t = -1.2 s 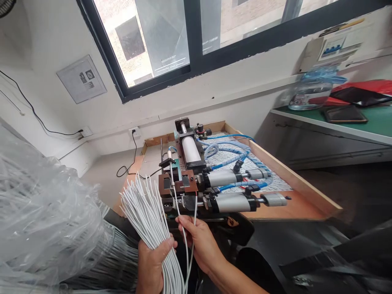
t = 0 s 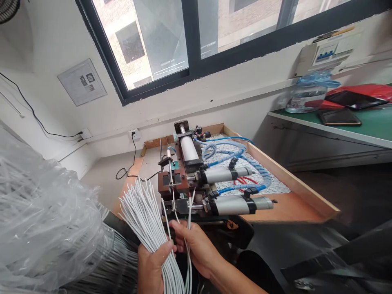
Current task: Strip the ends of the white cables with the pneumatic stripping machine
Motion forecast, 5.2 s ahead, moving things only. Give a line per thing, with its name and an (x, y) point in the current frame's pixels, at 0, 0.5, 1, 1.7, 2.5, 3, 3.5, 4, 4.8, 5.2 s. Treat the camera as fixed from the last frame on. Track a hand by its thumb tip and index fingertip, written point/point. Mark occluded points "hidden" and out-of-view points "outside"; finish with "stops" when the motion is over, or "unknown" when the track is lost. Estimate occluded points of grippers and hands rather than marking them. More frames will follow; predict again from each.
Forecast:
small bunch of stripped white cables: (189, 226) (194, 228) (188, 225) (193, 227) (195, 228) (197, 229) (191, 223) (198, 231) (189, 228) (196, 229)
left hand: (173, 241)/(169, 236) (165, 235)/(163, 232) (170, 237)/(167, 234) (172, 240)/(169, 238) (172, 240)/(170, 237) (166, 237)/(164, 233) (167, 233)/(164, 233) (171, 238)/(169, 234) (174, 240)/(171, 232) (168, 234)/(165, 230)
right hand: (173, 223)/(171, 232) (178, 219)/(176, 224) (174, 216)/(173, 224) (177, 220)/(177, 232) (177, 225)/(177, 235) (179, 221)/(179, 229) (175, 216)/(175, 223) (179, 223)/(177, 229) (172, 226)/(170, 232) (180, 219)/(179, 226)

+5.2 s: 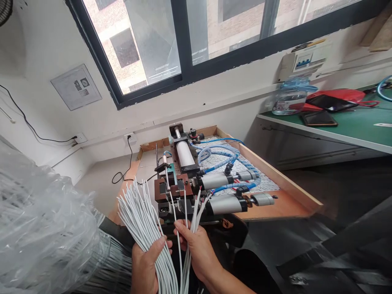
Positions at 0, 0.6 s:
small bunch of stripped white cables: (192, 230) (182, 229)
right hand: (176, 220)/(175, 228) (171, 219)/(166, 226)

